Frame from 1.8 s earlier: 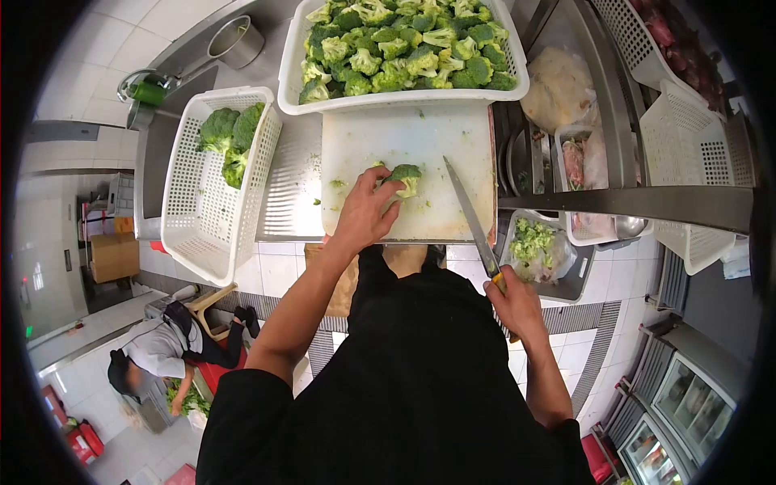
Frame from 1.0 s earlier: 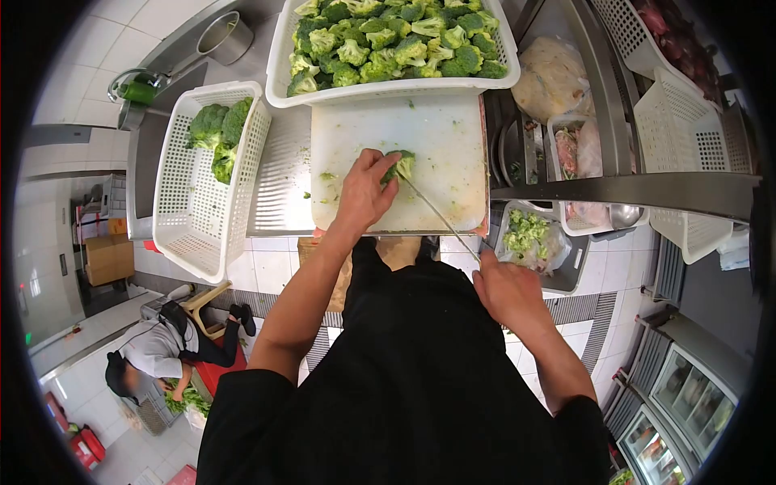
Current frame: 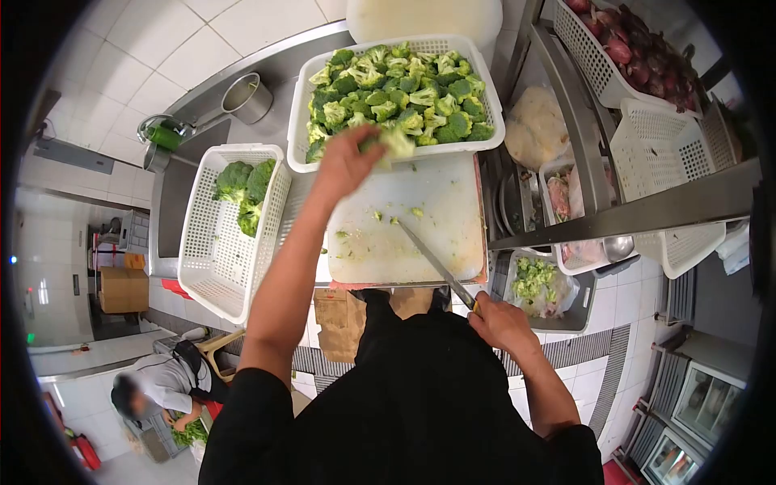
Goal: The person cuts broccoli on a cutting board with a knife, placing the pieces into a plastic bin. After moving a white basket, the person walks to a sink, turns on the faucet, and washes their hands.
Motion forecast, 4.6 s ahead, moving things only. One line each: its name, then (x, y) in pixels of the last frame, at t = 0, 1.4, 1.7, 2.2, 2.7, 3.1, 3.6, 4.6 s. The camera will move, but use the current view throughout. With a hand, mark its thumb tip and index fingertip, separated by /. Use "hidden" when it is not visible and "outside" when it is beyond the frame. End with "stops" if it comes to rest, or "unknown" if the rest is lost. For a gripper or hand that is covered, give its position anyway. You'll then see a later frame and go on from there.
yellow-handled kitchen knife: (441, 269) (502, 300) (475, 288) (451, 268) (423, 307) (401, 255) (500, 294) (501, 303)
broccoli head: (251, 217) (251, 217) (245, 221) (341, 222) (377, 233) (377, 233) (373, 225) (377, 223)
left hand: (384, 146)/(377, 127) (237, 209)/(232, 201) (244, 217)/(240, 204) (342, 227)/(338, 196) (382, 249)/(377, 211) (382, 249)/(376, 212) (365, 227)/(366, 195) (372, 232)/(374, 199)
right hand: (472, 312)/(484, 303) (485, 342)/(494, 342) (467, 331)/(474, 333) (450, 319)/(465, 312) (430, 357)/(446, 350) (405, 291)/(417, 288) (481, 320)/(492, 324) (492, 341)/(498, 343)

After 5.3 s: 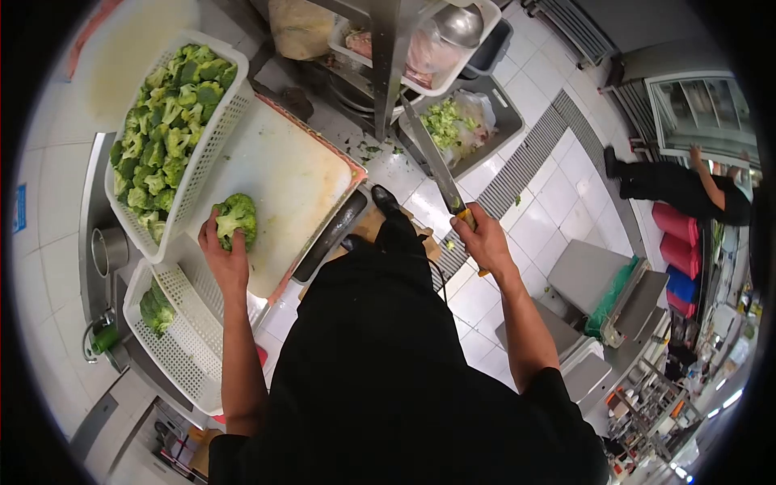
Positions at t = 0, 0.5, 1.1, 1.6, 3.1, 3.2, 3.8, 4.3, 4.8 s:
yellow-handled kitchen knife: (440, 173) (477, 281) (470, 262) (462, 252) (426, 189) (400, 181) (298, 181) (289, 209) (301, 221)
broccoli head: (235, 222) (258, 219) (284, 211) (270, 219) (255, 227) (253, 228) (256, 223) (258, 229) (253, 224)
left hand: (236, 229)/(216, 207) (256, 231)/(242, 202) (278, 222)/(266, 192) (265, 222)/(241, 202) (260, 246)/(232, 217) (259, 249)/(228, 219) (259, 240)/(232, 223) (263, 242)/(236, 230) (259, 236)/(235, 226)
right hand: (453, 219)/(460, 214) (476, 294)/(477, 292) (470, 267)/(468, 276) (462, 257)/(458, 263) (438, 243)/(442, 226) (412, 237)/(416, 221) (355, 201)/(359, 183) (349, 215)/(355, 197) (359, 234)/(367, 216)

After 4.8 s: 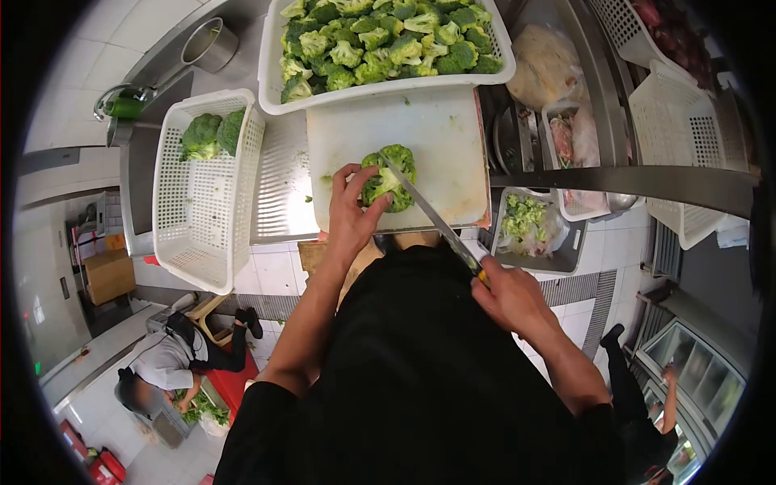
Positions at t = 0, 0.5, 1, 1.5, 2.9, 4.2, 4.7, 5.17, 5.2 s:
yellow-handled kitchen knife: (441, 226) (378, 167) (404, 185) (417, 217) (426, 217) (433, 204) (423, 233) (415, 216) (416, 216)
broccoli head: (388, 178) (385, 173) (351, 180) (355, 177) (346, 174) (344, 196) (349, 185) stops
left hand: (388, 195)/(377, 166) (383, 189)/(369, 162) (355, 193)/(337, 161) (360, 188)/(338, 152) (339, 195)/(332, 158) (331, 211)/(331, 184) (347, 197)/(340, 167) (338, 207)/(337, 168) (336, 209)/(336, 168)
right hand: (477, 280)/(489, 272) (411, 209)/(421, 205) (438, 229)/(450, 220) (453, 263)/(466, 256) (458, 257)/(469, 252) (467, 246)/(476, 235) (467, 272)/(478, 259) (458, 247)/(464, 235) (459, 247)/(465, 235)

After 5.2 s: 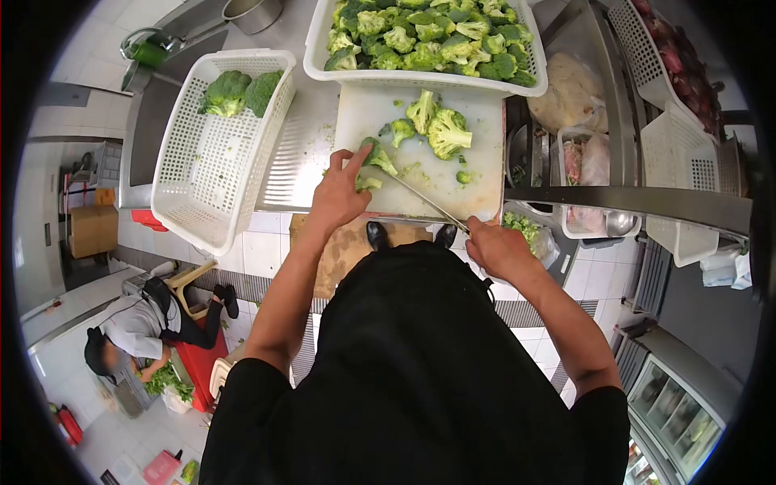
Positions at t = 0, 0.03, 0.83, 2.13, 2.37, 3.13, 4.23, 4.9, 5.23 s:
yellow-handled kitchen knife: (434, 205) (435, 204) (430, 186) (441, 211) (441, 210) (437, 195) (487, 215) (501, 215) (501, 214)
broccoli head: (377, 158) (378, 157) (380, 152) (376, 152) (376, 151) (385, 148) (373, 7) hidden hidden
left hand: (360, 183)/(366, 144) (358, 184)/(365, 145) (376, 158)/(361, 143) (370, 157)/(373, 134) (369, 158)/(372, 136) (361, 173)/(364, 139) (363, 16)/outside (401, 127)/(405, 102) (412, 101)/(395, 94)
right hand: (472, 240)/(478, 230) (473, 240)/(479, 230) (455, 240)/(465, 228) (480, 256)/(488, 248) (482, 255)/(491, 245) (474, 234)/(483, 223) (504, 271)/(514, 262) (513, 274)/(523, 263) (512, 268)/(522, 259)

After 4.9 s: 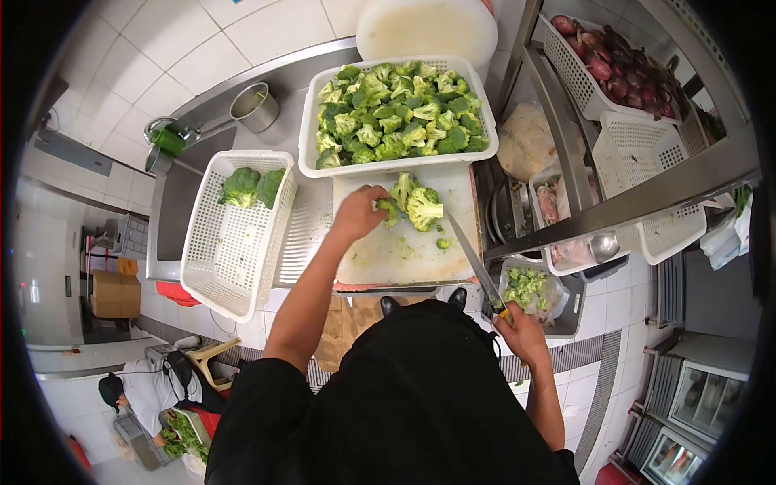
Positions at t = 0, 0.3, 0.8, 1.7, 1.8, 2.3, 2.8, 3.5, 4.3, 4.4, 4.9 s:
yellow-handled kitchen knife: (478, 269) (476, 268) (463, 276) (429, 272) (422, 263) (415, 270) (433, 265) (411, 273) (460, 252) (467, 256) (484, 258)
broccoli wedge with stalk: (403, 190) (403, 190) (384, 205) (374, 243) (373, 245) (369, 244) (364, 232) (365, 246) (397, 225) (402, 231) hidden
left hand: (382, 209)/(383, 187) (386, 187)/(373, 182) (379, 214)/(378, 186) (370, 254)/(366, 235) (370, 253)/(366, 234) (367, 255)/(366, 236) (360, 236)/(355, 226) (365, 248)/(364, 232) (404, 240)/(400, 220) (408, 239)/(404, 222) (401, 71)/(389, 58)
right hand: (496, 318)/(506, 307) (492, 313)/(503, 304) (484, 320)/(494, 313) (457, 307)/(467, 297) (450, 300)/(459, 290) (443, 300)/(453, 292) (460, 299)/(470, 291) (443, 301)/(453, 293) (473, 296)/(482, 290) (478, 298)/(487, 293) (492, 304)/(501, 303)

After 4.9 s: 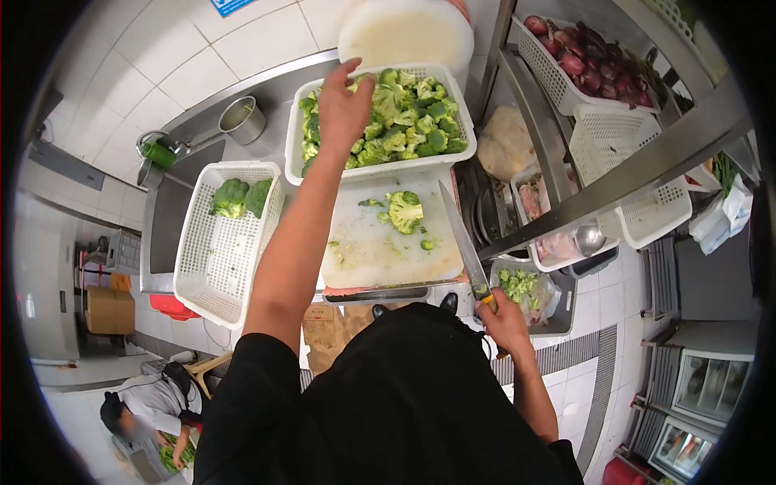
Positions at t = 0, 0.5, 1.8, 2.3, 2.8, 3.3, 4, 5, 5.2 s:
yellow-handled kitchen knife: (468, 256) (436, 300) (421, 276) (411, 268) (385, 245) (417, 276) (398, 266) (467, 280) (455, 288)
broccoli half: (405, 211) (408, 215) (373, 234) (374, 235) (368, 238) (358, 232) (365, 224) stops
left hand: (376, 79)/(366, 67) (401, 219)/(409, 201) (371, 242)/(361, 221) (370, 243)/(361, 221) (368, 245)/(360, 223) (348, 238)/(352, 218) (335, 250)/(344, 224) (400, 232)/(403, 219) (400, 230)/(402, 217)
right hand: (478, 301)/(488, 300) (470, 330)/(483, 324) (439, 315)/(452, 306) (432, 305)/(445, 296) (400, 271)/(411, 266) (450, 311)/(463, 305) (430, 295)/(438, 286) (484, 323)/(496, 315) (481, 331)/(492, 325)

